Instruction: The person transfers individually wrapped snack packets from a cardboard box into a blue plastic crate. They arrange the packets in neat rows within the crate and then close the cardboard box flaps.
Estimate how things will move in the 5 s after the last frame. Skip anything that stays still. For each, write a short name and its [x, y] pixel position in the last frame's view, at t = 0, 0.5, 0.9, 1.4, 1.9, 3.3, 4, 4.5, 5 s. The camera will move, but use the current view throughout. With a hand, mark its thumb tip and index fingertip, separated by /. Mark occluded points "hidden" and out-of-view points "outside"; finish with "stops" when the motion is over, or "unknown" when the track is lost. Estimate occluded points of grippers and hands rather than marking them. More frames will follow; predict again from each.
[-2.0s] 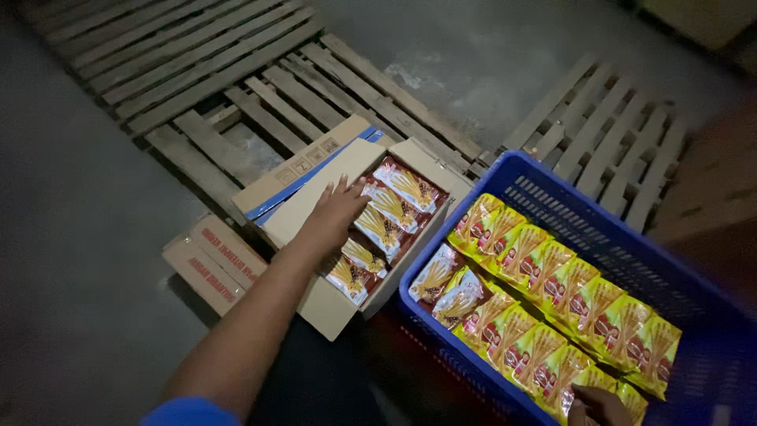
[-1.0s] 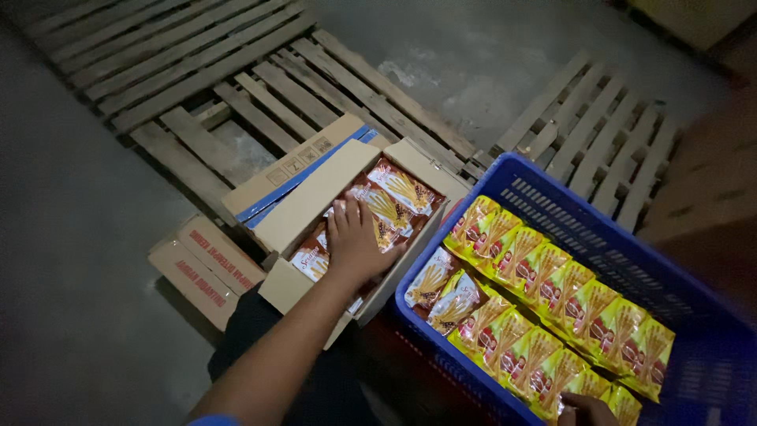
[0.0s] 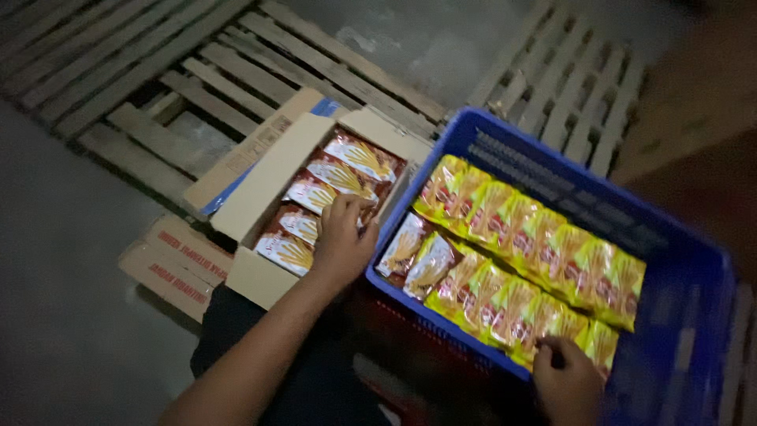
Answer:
brown and white snack packet: [431, 266] [431, 266] [429, 266] [454, 263] [441, 287] [421, 325] [326, 235] [325, 235] [320, 224]
left hand: [374, 220]/[374, 207] [385, 233]/[386, 227] [385, 233]/[386, 229] [385, 232]/[387, 228] [384, 228]/[386, 226] [382, 308]/[401, 288] [301, 231]/[319, 205] [350, 249]/[313, 199] [353, 246]/[309, 198]
right hand: [543, 349]/[538, 340] [470, 303]/[476, 309] [429, 275]/[441, 282] [448, 269]/[477, 261] [453, 314]/[462, 296] [515, 364]/[521, 331] [547, 344]/[549, 331] [540, 342]/[539, 331] [539, 342]/[536, 331]

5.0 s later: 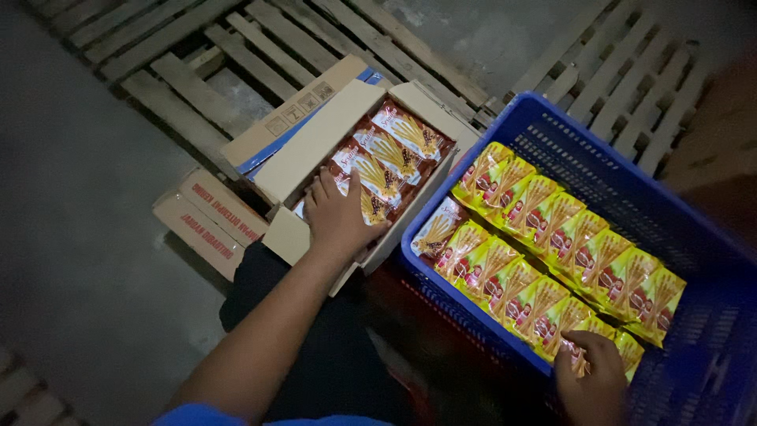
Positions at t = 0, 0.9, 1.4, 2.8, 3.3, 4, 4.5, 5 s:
brown and white snack packet: [438, 230] [438, 230] [438, 230] [445, 237] [494, 273] [456, 325] [356, 228] [343, 220]
left hand: [389, 224]/[350, 169] [392, 206]/[351, 170] [416, 203]/[415, 211] [418, 203]/[425, 211] [414, 206]/[421, 208] [445, 337]/[479, 310] [324, 236]/[340, 212] [300, 216]/[330, 193]
right hand: [569, 346]/[566, 335] [567, 346]/[564, 335] [490, 274]/[490, 274] [440, 259]/[469, 245] [517, 314]/[534, 286] [503, 382]/[502, 329] [551, 335]/[550, 319] [554, 327]/[552, 316]

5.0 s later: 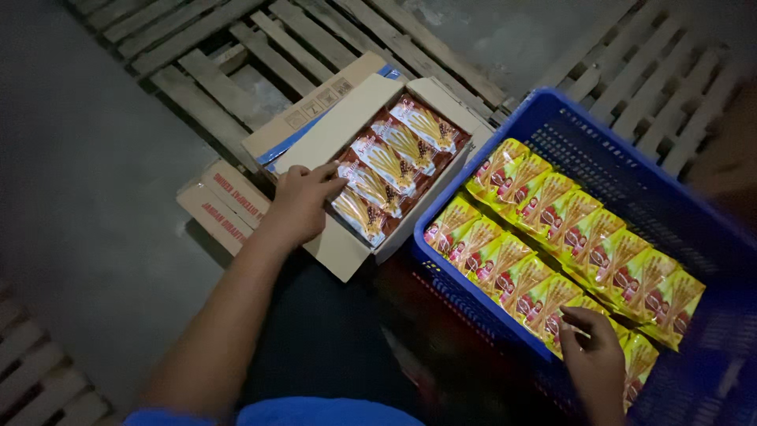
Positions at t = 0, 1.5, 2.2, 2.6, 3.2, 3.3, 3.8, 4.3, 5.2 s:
taped cardboard snack box: [378, 168] [371, 169] [386, 165] [383, 157] [383, 162] [382, 161] [366, 154] [359, 147] [371, 161]
left hand: [316, 203]/[345, 182] [281, 204]/[279, 191] [360, 173]/[356, 176] [359, 168]/[360, 166] [356, 164]/[359, 164] [353, 164]/[357, 163] [325, 135]/[331, 136] [315, 132]/[319, 127] [344, 162]/[349, 156]
right hand: [565, 323]/[563, 311] [550, 318]/[548, 306] [535, 280]/[532, 271] [485, 124]/[488, 116] [476, 138]/[487, 103] [481, 136]/[487, 109] [432, 154]/[428, 132] [412, 156]/[441, 137] [399, 188]/[401, 169]

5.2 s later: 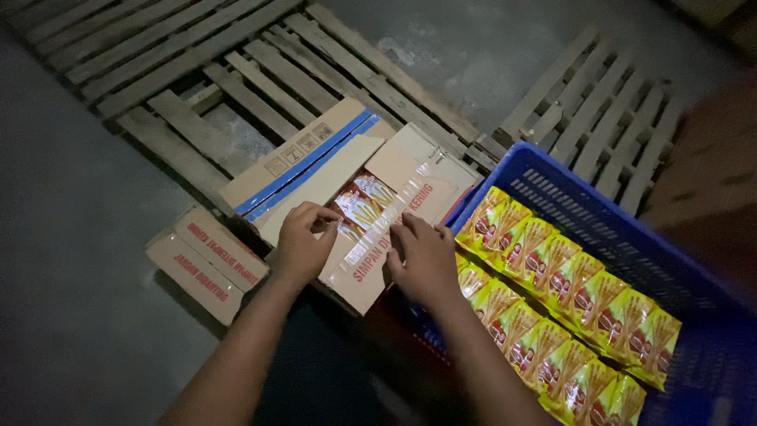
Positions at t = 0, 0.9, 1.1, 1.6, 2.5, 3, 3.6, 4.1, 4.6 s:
taped cardboard snack box: [361, 221] [367, 225] [372, 225] [360, 214] [366, 217] [368, 218] [343, 188] [298, 104] [288, 95]
left hand: [334, 226]/[340, 220] [332, 227]/[339, 210] [348, 230]/[333, 199] [342, 225]/[326, 192] [350, 224]/[340, 206] [352, 219]/[346, 207] [315, 198]/[311, 178] [277, 102]/[282, 97] [280, 104]/[268, 99]
right hand: [391, 252]/[392, 231] [397, 253]/[393, 241] [395, 252]/[392, 239] [372, 239]/[407, 217] [367, 234]/[416, 225] [370, 237]/[414, 230] [351, 221]/[389, 201] [308, 153]/[337, 150] [287, 142]/[324, 125]

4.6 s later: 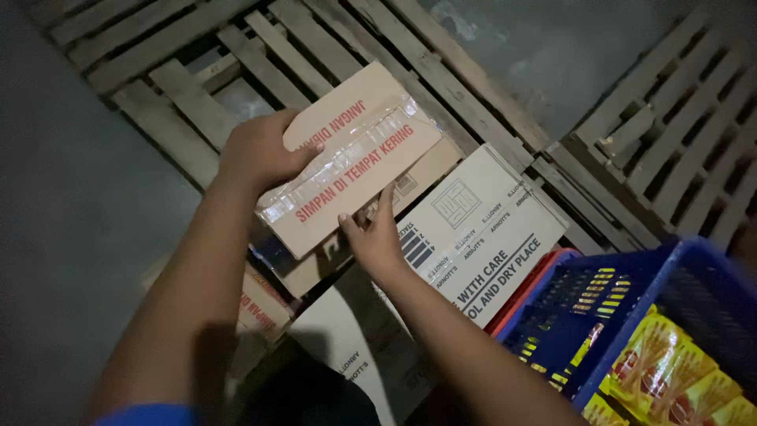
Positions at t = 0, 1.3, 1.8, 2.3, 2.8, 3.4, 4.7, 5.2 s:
taped cardboard snack box: [345, 160] [310, 196] stops
worn empty cardboard box: [246, 308] [389, 297] outside hidden outside [425, 390] [433, 373] [459, 393]
left hand: [320, 140]/[302, 123] [351, 281]/[345, 267] outside/[160, 386] outside [345, 422]/[346, 354] [341, 324]/[363, 277] [355, 313]/[364, 262] [401, 365]/[408, 288]
right hand: [329, 204]/[383, 169] [446, 404]/[433, 369] outside/[355, 384] outside outside/[495, 382] [377, 414]/[354, 348] [452, 392]/[448, 391] [478, 406]/[471, 404]

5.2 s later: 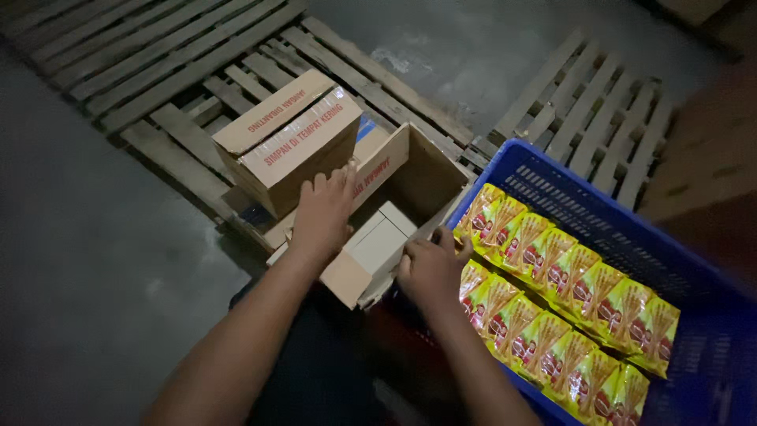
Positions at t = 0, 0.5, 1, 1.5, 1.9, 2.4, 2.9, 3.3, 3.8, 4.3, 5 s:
worn empty cardboard box: [381, 219] [383, 218] [371, 213] [374, 217] [372, 215] [356, 221] [364, 215] [370, 227] [373, 220] [378, 217] [384, 220]
left hand: [351, 227]/[347, 170] [364, 220]/[342, 175] [309, 183]/[308, 165] [323, 199]/[325, 202] [315, 199]/[309, 219] [317, 193]/[317, 206] [313, 202]/[319, 193] [327, 201]/[324, 209] [323, 205]/[323, 204] [336, 200]/[335, 206] [332, 202]/[330, 197]
right hand: [410, 260]/[407, 262] [410, 259]/[409, 260] [411, 259]/[408, 260] [383, 264]/[375, 241] [342, 247]/[336, 228] [310, 312]/[302, 278] [333, 290]/[316, 271] [324, 289]/[329, 275] [330, 293]/[329, 281] [332, 290]/[335, 278] [392, 301]/[386, 288]

